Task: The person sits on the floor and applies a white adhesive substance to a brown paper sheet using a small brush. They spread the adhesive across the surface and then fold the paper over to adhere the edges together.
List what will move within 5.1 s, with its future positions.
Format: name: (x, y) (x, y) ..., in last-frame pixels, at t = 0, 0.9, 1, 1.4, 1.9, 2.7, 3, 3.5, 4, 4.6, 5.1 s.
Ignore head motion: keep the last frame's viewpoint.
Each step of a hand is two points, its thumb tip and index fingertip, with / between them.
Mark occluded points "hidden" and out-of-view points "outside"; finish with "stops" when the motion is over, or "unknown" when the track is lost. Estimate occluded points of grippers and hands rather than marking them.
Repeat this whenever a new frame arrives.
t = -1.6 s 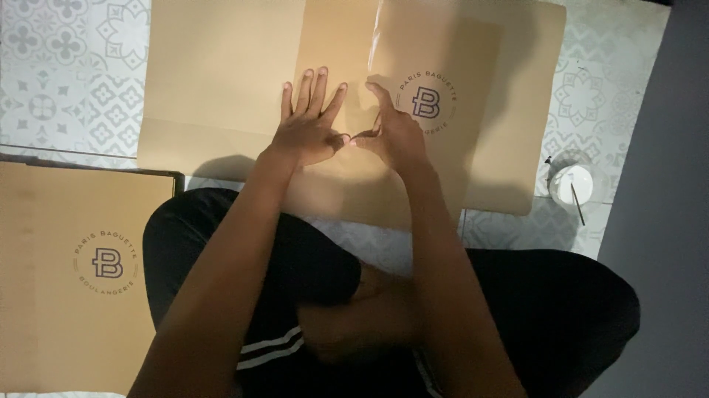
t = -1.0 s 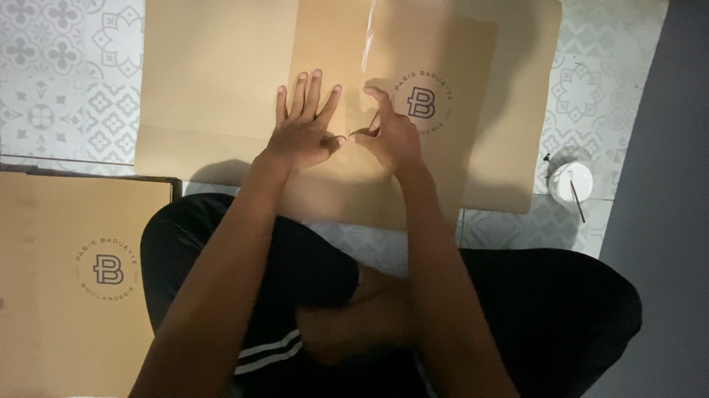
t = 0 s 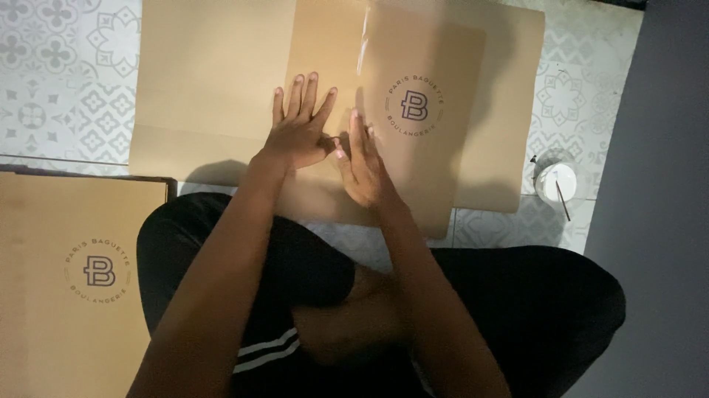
folded brown paper bag with logo: (373, 118) (375, 119) (376, 118) (376, 118) (375, 119) (377, 126) (376, 128) (371, 133) stops
left hand: (340, 138)/(335, 89) (343, 140)/(337, 90) (344, 138)/(337, 90) (345, 138)/(337, 91) (342, 143)/(336, 93) (340, 150)/(336, 98) (337, 123)/(329, 107) (332, 115)/(333, 78) stops
right hand: (338, 152)/(355, 114) (374, 144)/(393, 108) (380, 133)/(406, 98) (366, 148)/(383, 113) (400, 129)/(401, 129) (369, 122)/(376, 119) (388, 83)/(378, 88) (382, 56)/(373, 20) (385, 54)/(361, 42) (389, 75)/(361, 56) (391, 74)/(364, 51)

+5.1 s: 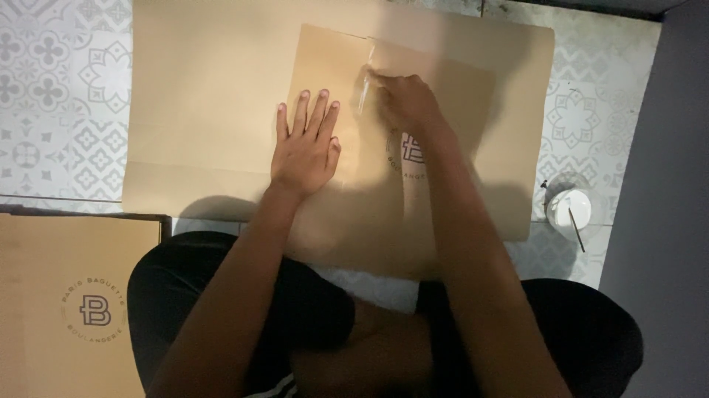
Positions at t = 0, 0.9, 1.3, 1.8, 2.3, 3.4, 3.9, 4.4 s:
left hand: (336, 139)/(336, 103) (335, 142)/(337, 106) (337, 139)/(337, 103) (337, 139)/(337, 104) (335, 139)/(336, 102) (338, 132)/(341, 100) (346, 100)/(356, 68) (348, 71)/(369, 37)
right hand: (393, 93)/(366, 70) (378, 119)/(366, 95) (383, 122)/(375, 72) (382, 78)/(377, 85) (373, 121)/(363, 95) (435, 117)/(416, 126) (396, 147)/(376, 167) (392, 148)/(375, 168)

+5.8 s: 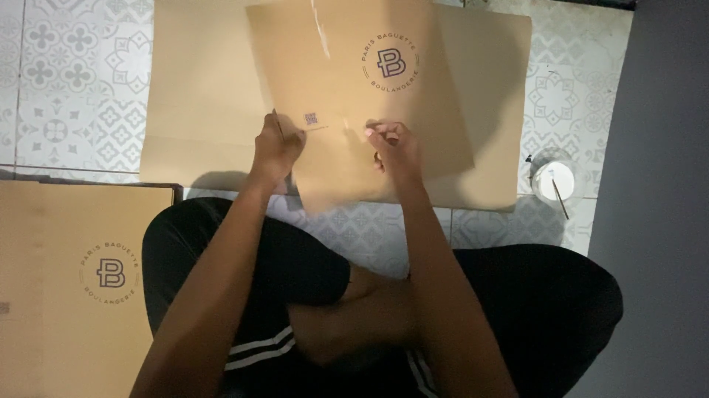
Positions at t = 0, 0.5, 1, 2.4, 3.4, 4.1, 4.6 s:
folded brown paper bag with logo: (361, 88) (365, 112) (361, 118) (376, 131) (350, 108) stops
left hand: (298, 132)/(284, 124) (306, 158)/(296, 145) (289, 146)/(273, 131) (319, 171)/(323, 133) (320, 173)/(335, 142) (309, 146)/(293, 144) (343, 162)/(337, 152)
right hand: (368, 133)/(375, 129) (355, 139)/(362, 158) (359, 148)/(362, 160) (341, 137)/(326, 164) (361, 125)/(339, 139) (416, 124)/(396, 129) (438, 123)/(419, 133)

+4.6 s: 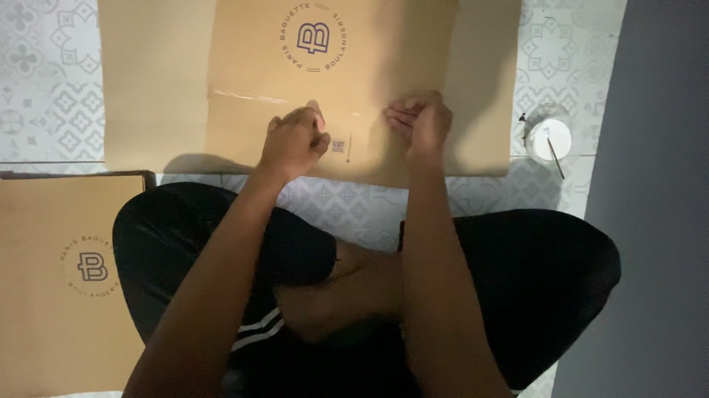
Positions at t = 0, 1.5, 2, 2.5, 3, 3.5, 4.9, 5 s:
folded brown paper bag with logo: (328, 74) (336, 86) (345, 82) (351, 82) (355, 81) (360, 83) stops
left hand: (327, 140)/(320, 130) (221, 126)/(201, 126) (242, 128)/(245, 125) (246, 114)/(254, 114) (248, 113)/(256, 113) (251, 118)/(260, 118) stops
right hand: (426, 91)/(406, 103) (346, 154)/(347, 162) (314, 133)/(330, 150) (312, 122)/(311, 133) (297, 127)/(285, 111) (291, 130)/(281, 107) (281, 135)/(255, 110) (278, 133)/(247, 107)

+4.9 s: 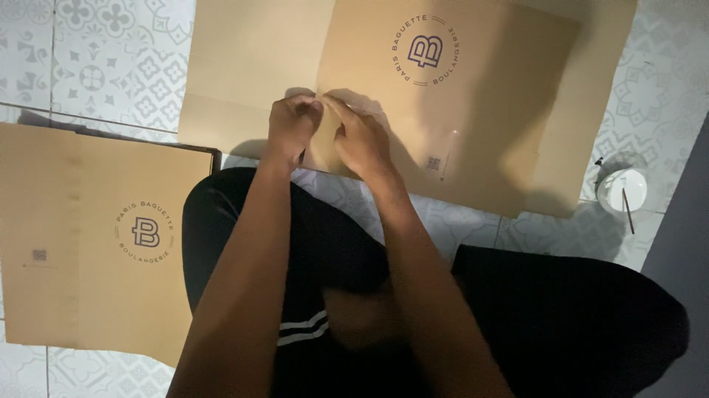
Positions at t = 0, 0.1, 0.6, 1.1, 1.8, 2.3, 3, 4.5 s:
right hand: (343, 125)/(321, 96) (341, 123)/(316, 92) (347, 130)/(334, 76) (349, 127)/(340, 74) (338, 122)/(331, 72) (330, 116)/(326, 68) (366, 105)/(391, 75) (376, 120)/(363, 77)

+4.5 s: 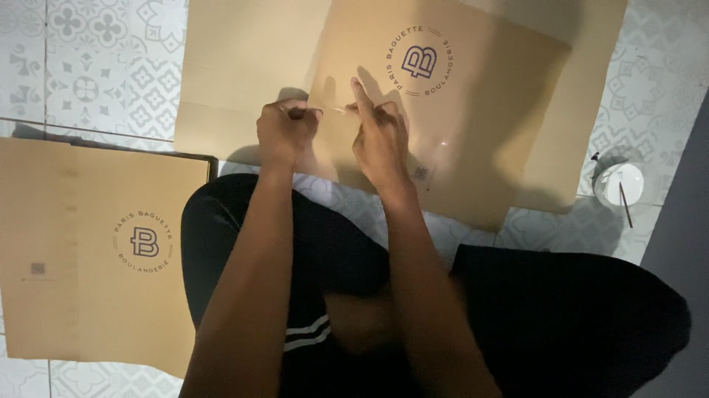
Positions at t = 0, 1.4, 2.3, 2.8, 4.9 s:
folded brown paper bag with logo: (424, 101) (420, 110) (425, 117) (421, 117) (442, 124)
left hand: (315, 113)/(315, 110) (307, 116)/(308, 115) (327, 154)/(307, 143) (361, 164)/(337, 120) (320, 128)/(337, 86)
right hand: (370, 122)/(355, 80) (378, 133)/(352, 105) (437, 172)/(436, 125) (409, 181)/(407, 175) (446, 161)/(446, 161)

